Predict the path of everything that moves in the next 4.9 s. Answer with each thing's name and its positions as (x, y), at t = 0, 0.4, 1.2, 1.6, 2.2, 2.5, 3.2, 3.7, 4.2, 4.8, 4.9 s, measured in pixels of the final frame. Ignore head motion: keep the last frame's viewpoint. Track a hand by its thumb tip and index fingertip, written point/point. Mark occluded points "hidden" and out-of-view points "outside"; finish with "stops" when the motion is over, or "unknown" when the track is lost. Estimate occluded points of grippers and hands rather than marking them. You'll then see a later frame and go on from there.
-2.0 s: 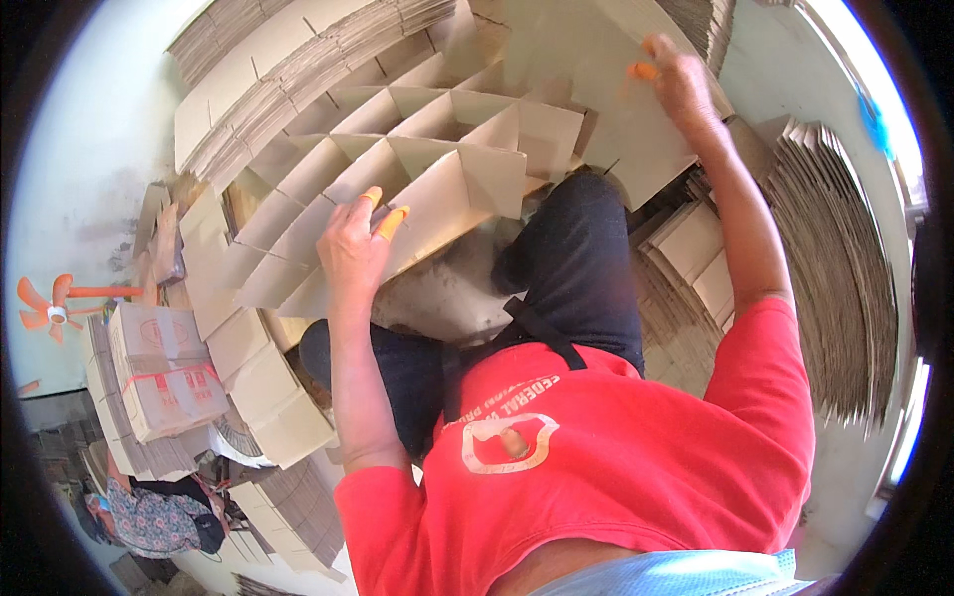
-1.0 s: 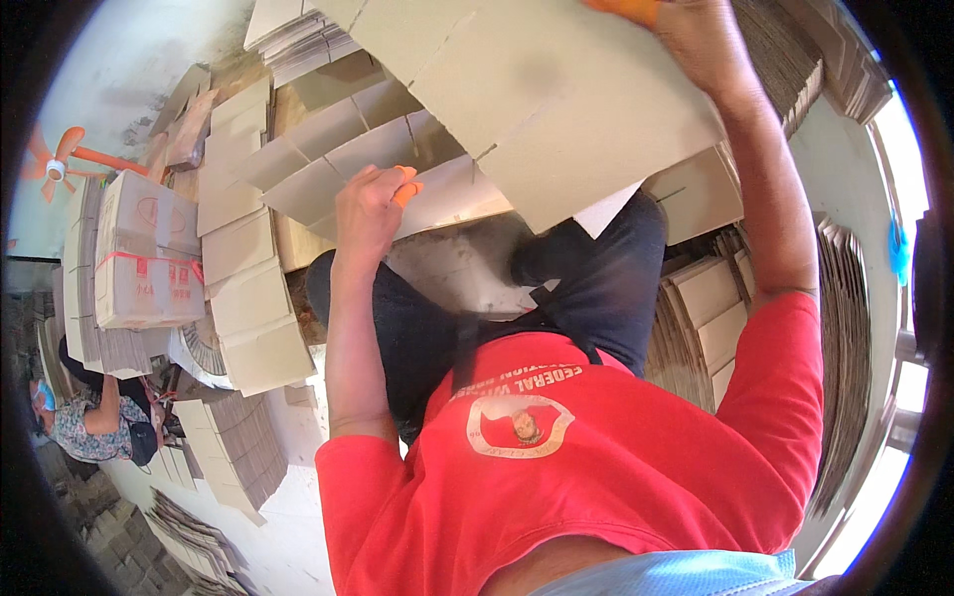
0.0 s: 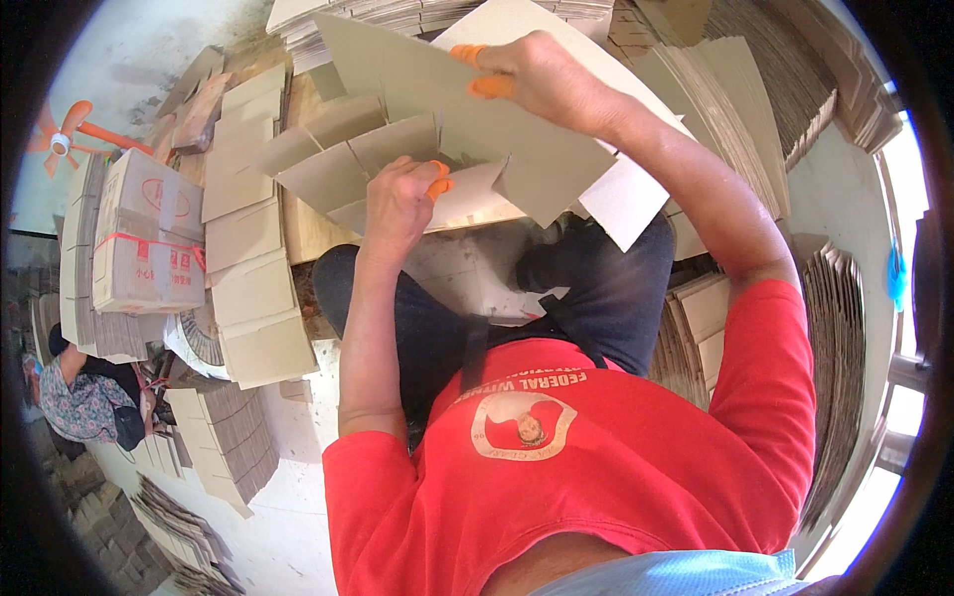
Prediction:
cardboard divider grid: (395, 161) (399, 155) (459, 136) (464, 126) (406, 181) (402, 187) (397, 188) (438, 161) (439, 142) (448, 134) (448, 134)
short slotted cardboard sheet: (462, 104) (459, 115) (487, 151) (484, 146) hidden hidden hidden hidden hidden hidden hidden
short slotted cardboard sheet: (566, 104) (566, 104) (572, 116) (630, 86) (426, 102) (404, 111) (398, 112) (376, 136) (360, 147) (379, 160) hidden
left hand: (447, 184)/(443, 172) (444, 179)/(439, 170) (450, 183)/(439, 170) (424, 190)/(412, 166) (375, 205)/(374, 190) (373, 203)/(372, 192) (376, 201)/(374, 190) (377, 199)/(375, 191) (376, 194)/(375, 183) (393, 198)/(374, 155) (401, 189)/(382, 135)
right hand: (482, 87)/(466, 63) (464, 95)/(468, 82) (605, 105)/(624, 54) (686, 61)/(682, 39) (464, 39)/(427, 2) (447, 27)/outside (434, 46)/(396, 11) (399, 105)/(378, 81) (406, 153)/(367, 126) (442, 60)/(446, 37) (486, 59)/(500, 35)

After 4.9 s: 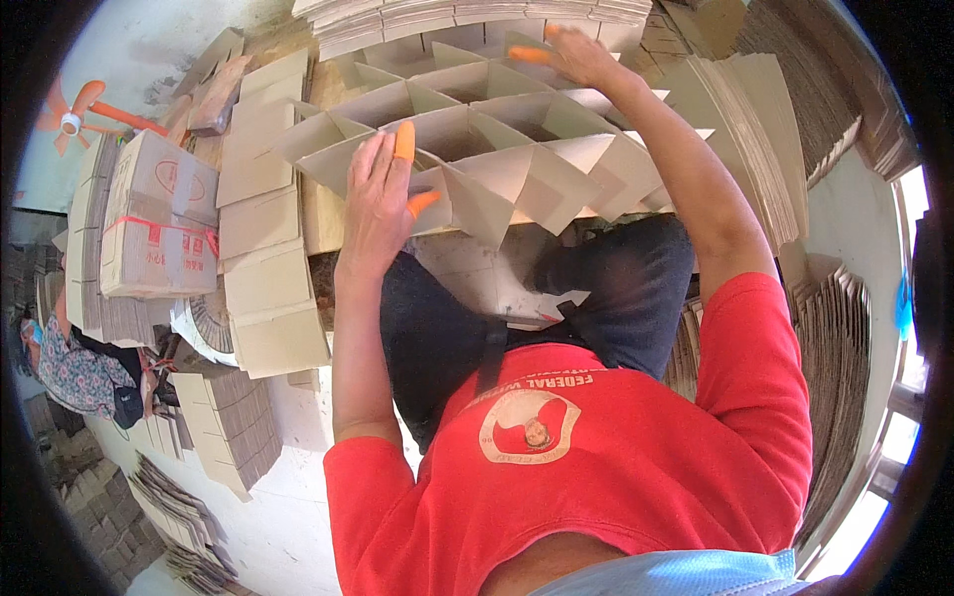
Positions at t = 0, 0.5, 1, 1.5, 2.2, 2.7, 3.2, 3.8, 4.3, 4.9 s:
cardboard divider grid: (480, 137) (509, 156) (212, 69) (273, 186) (281, 183) (412, 54) stops
short slotted cardboard sheet: hidden (701, 156) (701, 156) (701, 156) (725, 163) (758, 108) (727, 71) (724, 76) (705, 67) (676, 47)
long slotted cardboard strip: outside outside outside outside outside outside outside outside (545, 16) (621, 139)
left hand: (425, 189)/(409, 133) (396, 150)/(400, 125) (229, 212)/(220, 197) (274, 238)/(264, 239) (322, 169)/(303, 170) outside outside outside (561, 60)/(577, 50) outside
right hand: (514, 59)/(528, 35) (530, 140)/(525, 126) (673, 149)/(667, 114) (750, 190)/(770, 183) (762, 176)/(761, 171) (773, 146)/(781, 138) (737, 124)/(730, 118) (716, 116)/(707, 102) (691, 93)/(690, 88) (650, 90)/(654, 84)

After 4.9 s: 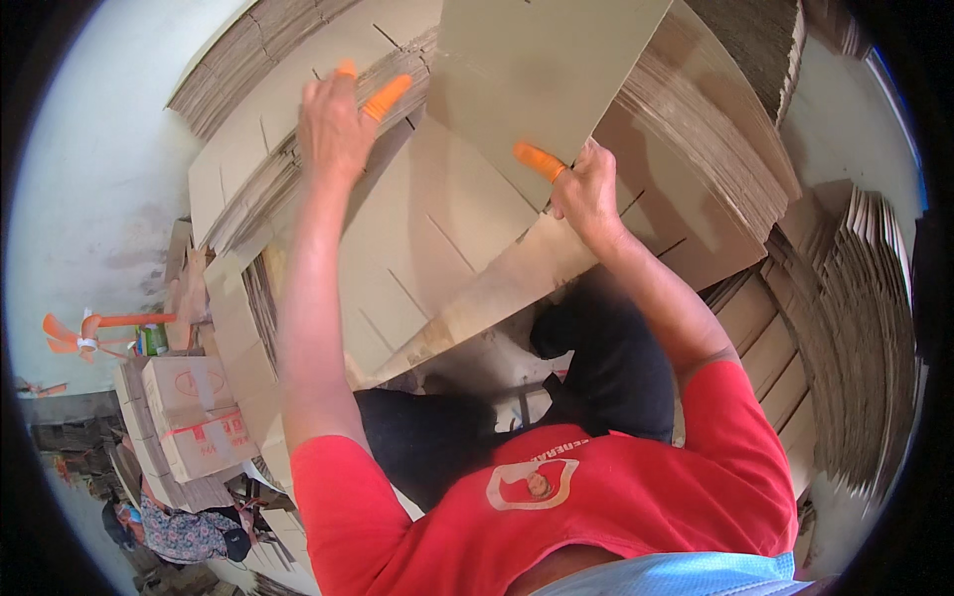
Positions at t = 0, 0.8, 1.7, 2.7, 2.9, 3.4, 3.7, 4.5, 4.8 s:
short slotted cardboard sheet: (537, 74) (515, 73) (527, 76) (508, 84) (507, 84) (461, 91) (399, 94) (441, 157) (453, 187)
long slotted cardboard strip: (291, 112) (305, 118) (435, 274) stops
long slotted cardboard strip: hidden hidden (295, 100) (286, 117) (296, 127) (288, 232) (253, 276) (330, 296) (348, 298)
left hand: (389, 94)/(361, 83) (361, 96)/(374, 72) (456, 148)/(410, 119) (348, 81)/(359, 61) (368, 91)/(380, 73) (367, 179)/(384, 153) (337, 195)/(347, 163) (379, 320)/(341, 289) (395, 319)/(368, 299)
right hand: (528, 153)/(535, 137) (513, 160)/(520, 138) (533, 145)/(545, 132) (525, 160)/(538, 142) (522, 157)/(534, 135) (539, 173)/(547, 160) (506, 204)/(511, 193) (431, 148)/(416, 140) (456, 175)/(438, 167)

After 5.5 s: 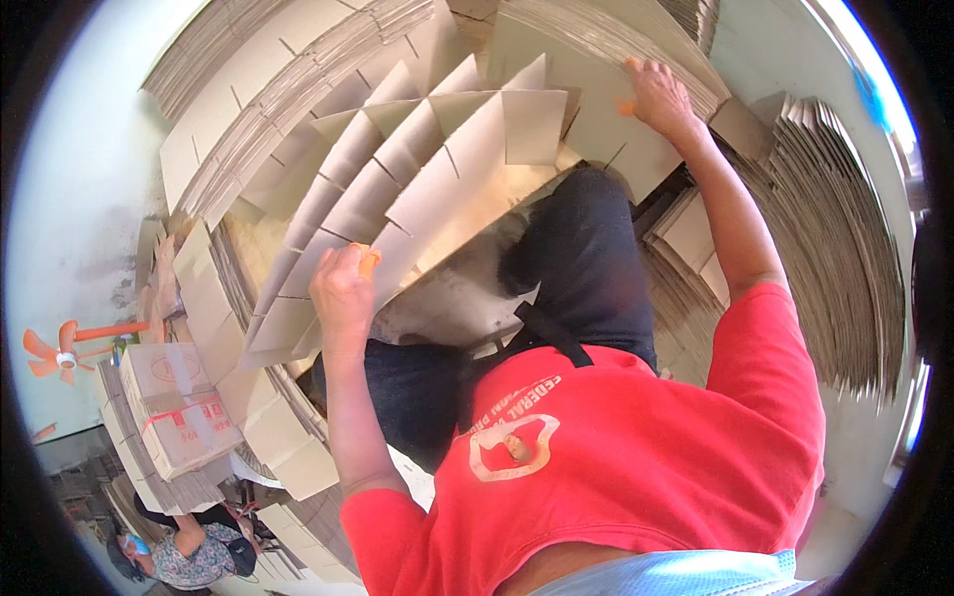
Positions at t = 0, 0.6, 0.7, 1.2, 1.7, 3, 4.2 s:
cardboard divider grid: (391, 194) (392, 195) (391, 194) (370, 220) (369, 228) (377, 200) (404, 182)
short slotted cardboard sheet: (596, 104) (602, 50) (583, 50) (433, 87) (411, 110) (377, 170) (414, 163)
short slotted cardboard sheet: hidden (632, 137) (632, 137) (632, 137) (632, 137) (632, 137) (599, 95)
left hand: (373, 256)/(366, 250) (388, 247)/(370, 237) (394, 241)/(376, 227) (397, 244)/(388, 236) (357, 225)/(345, 215) (300, 191)/(289, 196) (313, 241)/(290, 227)
right hand: (621, 96)/(630, 61) (659, 9)/outside outside (493, 16)/outside (470, 67)/(430, 25) (440, 156)/(409, 147) (641, 68)/(642, 64)

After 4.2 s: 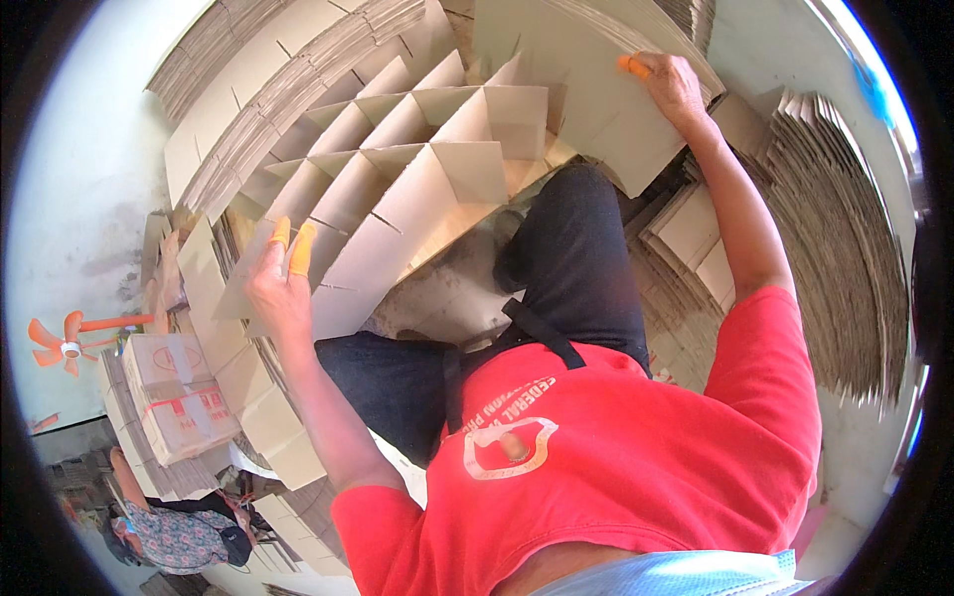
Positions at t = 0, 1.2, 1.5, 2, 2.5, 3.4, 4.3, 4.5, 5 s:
cardboard divider grid: (391, 179) (330, 247) (327, 249) (324, 249) (340, 217) (381, 178) (320, 240) (311, 276) (322, 273)
short slotted cardboard sheet: (581, 89) (292, 203) (295, 200) (283, 208) (325, 218) (365, 220) hidden hidden hidden
short slotted cardboard sheet: hidden (475, 177) (475, 177) (475, 177) (475, 177) (581, 96) (297, 187) (158, 394) (132, 497)
left hand: (302, 236)/(282, 223) (357, 264)/(346, 256) (354, 262)/(345, 257) (354, 260)/(345, 256) (356, 259)/(346, 254) (344, 271)/(315, 251) (315, 308)/(292, 295) (319, 308)/(307, 300) (317, 305)/(309, 301)
right hand: (629, 62)/(632, 58) (327, 98)/(291, 89) (318, 113)/(297, 112) (321, 127)/(297, 130) (345, 198)/(329, 191) (618, 85)/(630, 61) (352, 28)/outside (260, 153)/(222, 125) (245, 212)/(205, 212)

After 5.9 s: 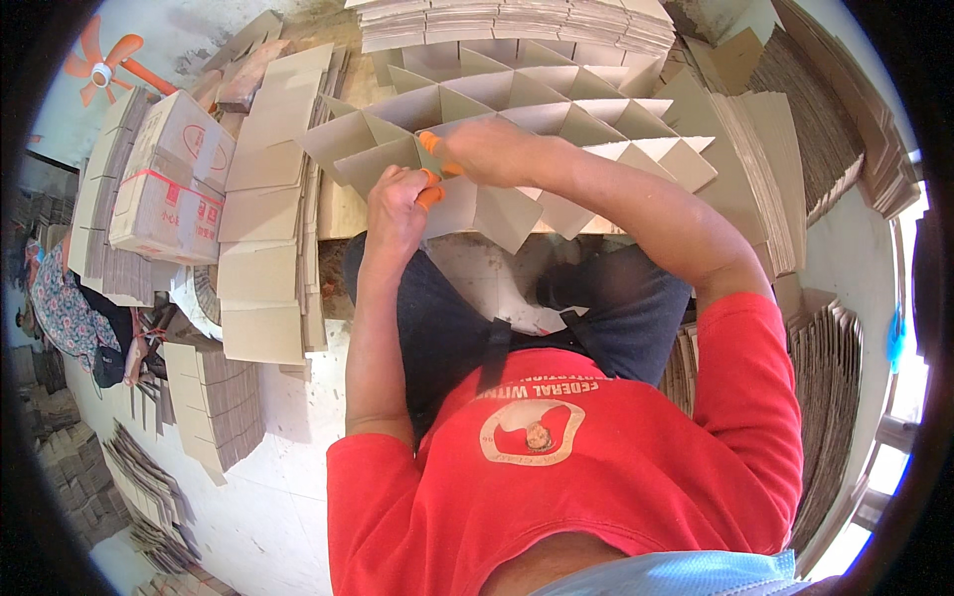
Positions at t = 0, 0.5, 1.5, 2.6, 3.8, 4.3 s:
cardboard divider grid: (499, 142) (534, 129) (571, 125) (283, 110) (336, 98) (336, 98)
short slotted cardboard sheet: (715, 171) (715, 171) (715, 171) (725, 165) (754, 121) (722, 115)
left hand: (435, 194)/(433, 184) (455, 190)/(451, 128) (438, 144)/(433, 118) (270, 160)/(261, 159) (562, 1)/outside outside
right hand: (460, 166)/(452, 157) (502, 67)/(531, 48) (720, 194)/(756, 163) (758, 183)/(768, 185) (747, 170)/(740, 161) (739, 155)/(726, 150)

